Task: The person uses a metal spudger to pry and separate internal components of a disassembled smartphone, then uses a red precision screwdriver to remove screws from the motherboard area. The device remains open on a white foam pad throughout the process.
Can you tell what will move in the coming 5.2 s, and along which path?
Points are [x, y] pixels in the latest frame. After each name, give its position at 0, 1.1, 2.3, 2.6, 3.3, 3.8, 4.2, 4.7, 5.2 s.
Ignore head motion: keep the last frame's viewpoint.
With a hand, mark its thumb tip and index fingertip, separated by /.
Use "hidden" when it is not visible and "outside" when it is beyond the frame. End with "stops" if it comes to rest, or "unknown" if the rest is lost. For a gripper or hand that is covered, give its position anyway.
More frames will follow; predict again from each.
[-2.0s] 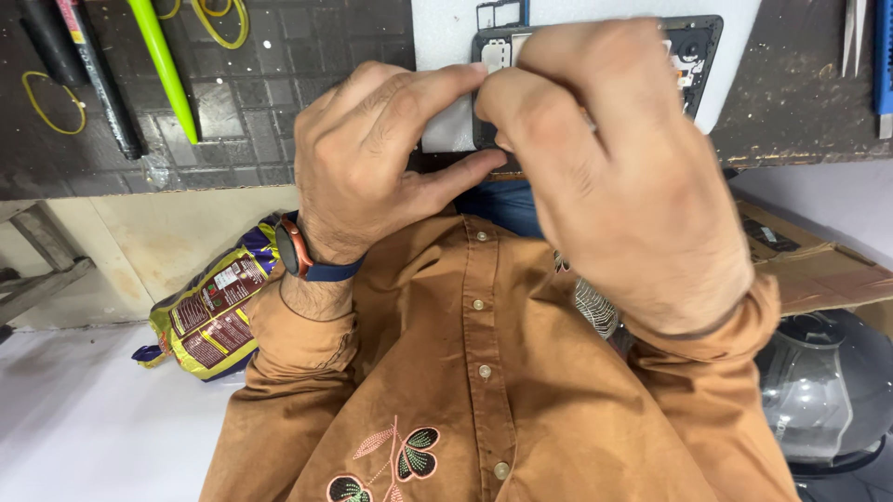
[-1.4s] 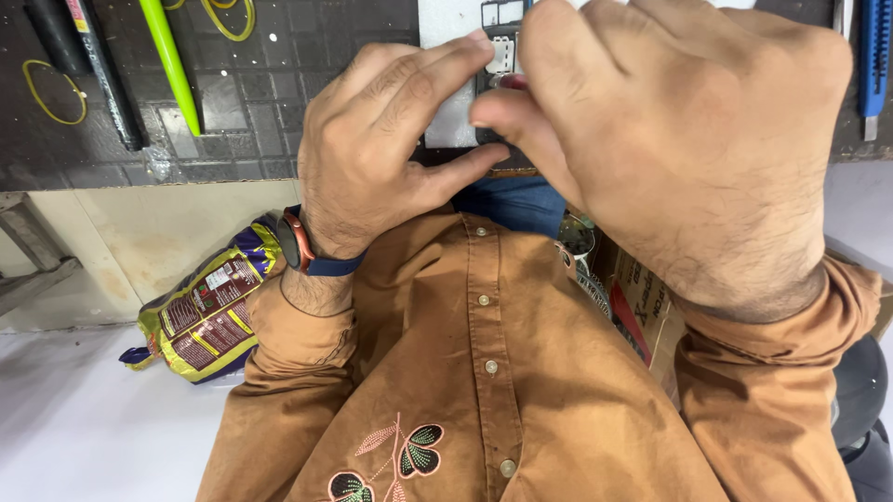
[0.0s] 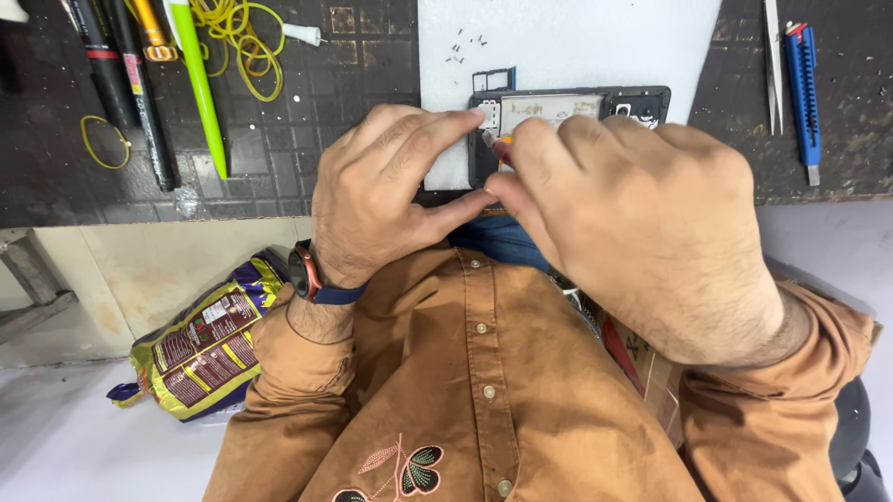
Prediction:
red precision screwdriver: [502, 152] [496, 145] [571, 131] [570, 134] [502, 139] stops
left hand: [488, 185]/[472, 114] [483, 197]/[464, 109] [482, 190]/[466, 111] [484, 191]/[465, 114] [480, 187]/[468, 115] [480, 190]/[464, 129] [482, 186]/[469, 128] [485, 187]/[464, 131] [484, 186]/[464, 123]
right hand: [509, 181]/[560, 159] [517, 163]/[528, 131] [513, 130]/[612, 78] [514, 126]/[619, 79] [499, 160]/[518, 144] [515, 166]/[548, 137] [519, 144]/[558, 104] [515, 161]/[561, 102] [522, 166]/[562, 107]

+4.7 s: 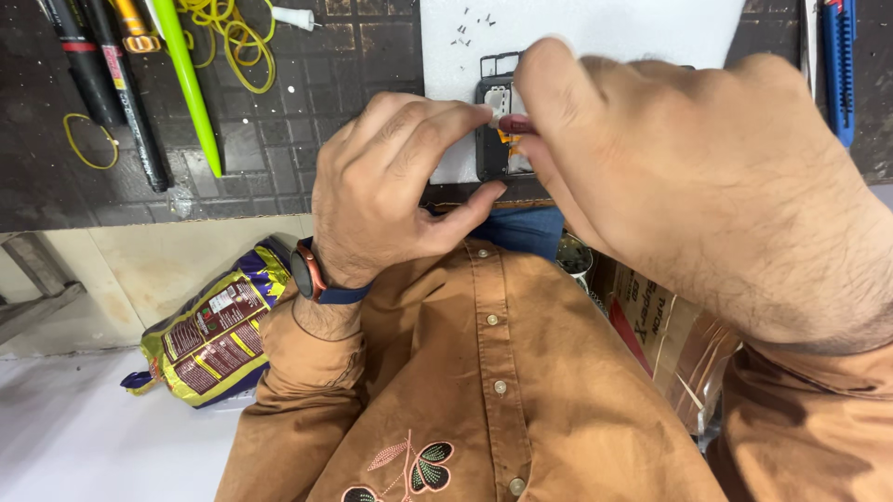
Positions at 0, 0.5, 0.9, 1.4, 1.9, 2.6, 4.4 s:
red precision screwdriver: [516, 124] [511, 128] [539, 107] [649, 26] outside [615, 68] [611, 60]
left hand: [494, 179]/[472, 120] [493, 177]/[471, 112] [489, 174]/[473, 111] [476, 170]/[473, 113] [474, 171]/[473, 111] [468, 166]/[465, 101] [472, 164]/[464, 102]
right hand: [528, 153]/[579, 88] [536, 158]/[579, 93] [516, 122]/[560, 67] [581, 17]/outside [522, 14]/outside [550, 74]/[677, 34] [557, 67]/[702, 14]

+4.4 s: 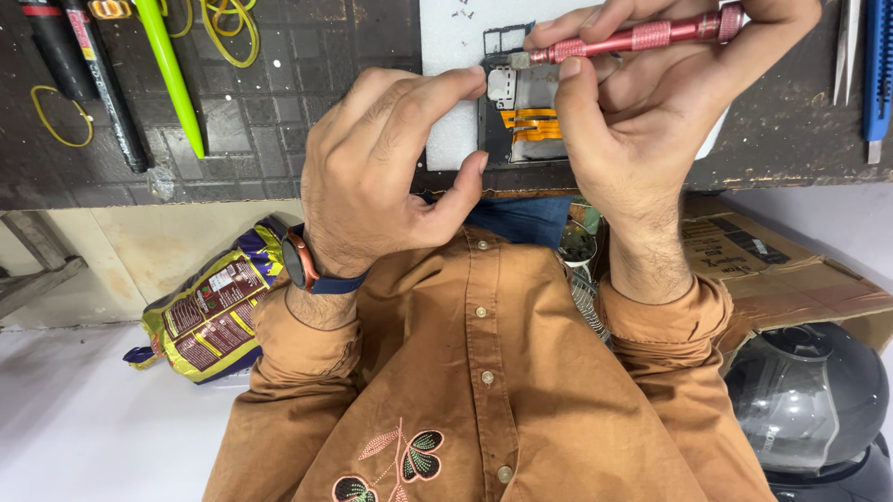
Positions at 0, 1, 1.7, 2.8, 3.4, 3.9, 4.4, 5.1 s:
red precision screwdriver: [628, 39] hidden [521, 75] hidden [536, 69] [546, 78] [636, 29] outside
right hand: [568, 45]/outside [519, 123]/[475, 86] [521, 101]/[581, 17] [513, 89]/[604, 62] [523, 72]/[596, 27] [519, 84]/[564, 31] [591, 17]/[705, 5] outside

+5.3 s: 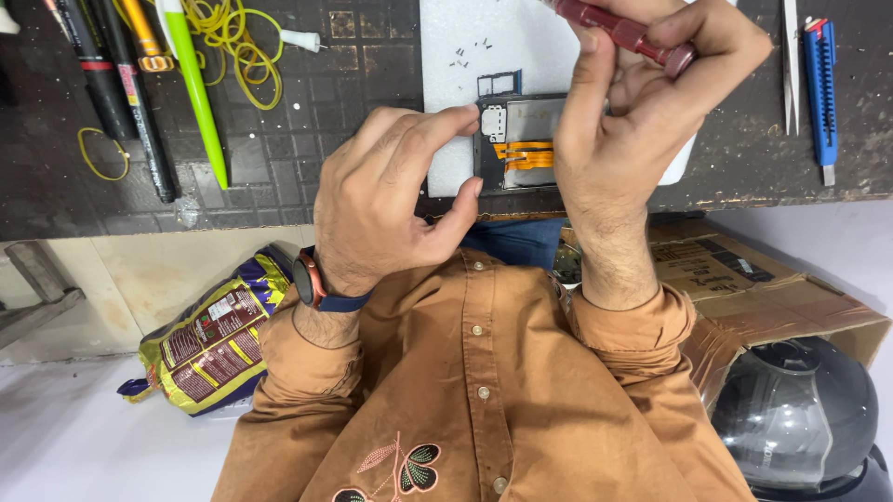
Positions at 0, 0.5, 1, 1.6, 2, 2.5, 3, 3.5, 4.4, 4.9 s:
red precision screwdriver: [614, 28] [642, 41] [628, 122] [614, 117] [615, 114] [615, 110] [552, 136] [548, 114] [585, 79] [552, 80]
left hand: [470, 177]/[464, 112] [470, 178]/[467, 111] [472, 178]/[471, 94] [482, 177]/[479, 88] stops
right hand: [605, 33]/[670, 27] [620, 36]/[699, 40] [570, 108]/[702, 100] [563, 102]/[675, 101] [563, 98]/[676, 95] [566, 94]/[675, 93] [552, 131]/[544, 104] [545, 129]/[581, 88] [558, 100]/[624, 36] [547, 97]/[603, 16]

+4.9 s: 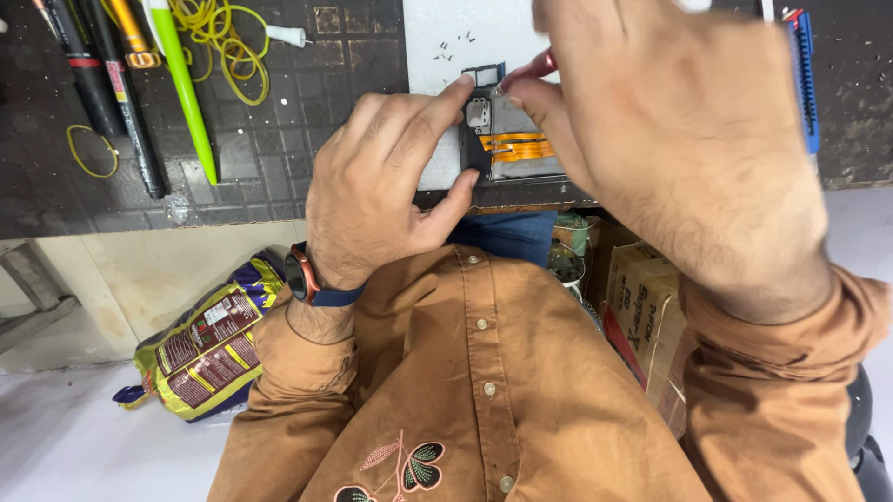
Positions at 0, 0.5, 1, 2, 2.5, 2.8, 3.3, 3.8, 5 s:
red precision screwdriver: [533, 70] [600, 20] [599, 48] [599, 100] [591, 102] [592, 101] [591, 103] [599, 116] [602, 119]
left hand: [469, 172]/[464, 81] [468, 171]/[461, 89] [460, 175]/[459, 94] [461, 179]/[461, 97] [462, 181]/[459, 98] [461, 180]/[459, 98] [456, 180]/[459, 98] [462, 180]/[469, 108] [461, 177]/[475, 156]
right hand: [529, 87]/[580, 5] [580, 24]/outside [583, 23]/outside [551, 111]/[684, 28] [542, 116]/[668, 31] [542, 110]/[680, 32] [543, 106]/[707, 9] [548, 120]/[687, 44] [549, 123]/[668, 79]

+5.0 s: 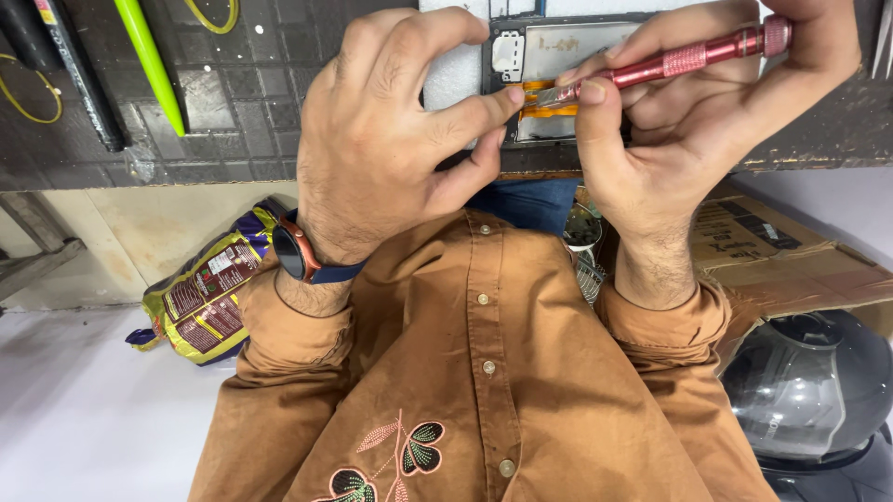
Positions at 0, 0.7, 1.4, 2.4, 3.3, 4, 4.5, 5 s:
red precision screwdriver: [663, 66] [626, 128] [531, 121] [556, 122] [570, 123] [564, 118] [583, 114] [568, 128]
left hand: [479, 134]/[498, 109] [477, 136]/[493, 100] [481, 137]/[490, 83] stops
right hand: [590, 68]/[769, 10] [558, 113]/[713, 100] [529, 166]/[563, 131] [573, 158]/[634, 104] [574, 152]/[646, 92] [581, 172]/[669, 128] [583, 150]/[672, 84] [582, 161]/[653, 108]

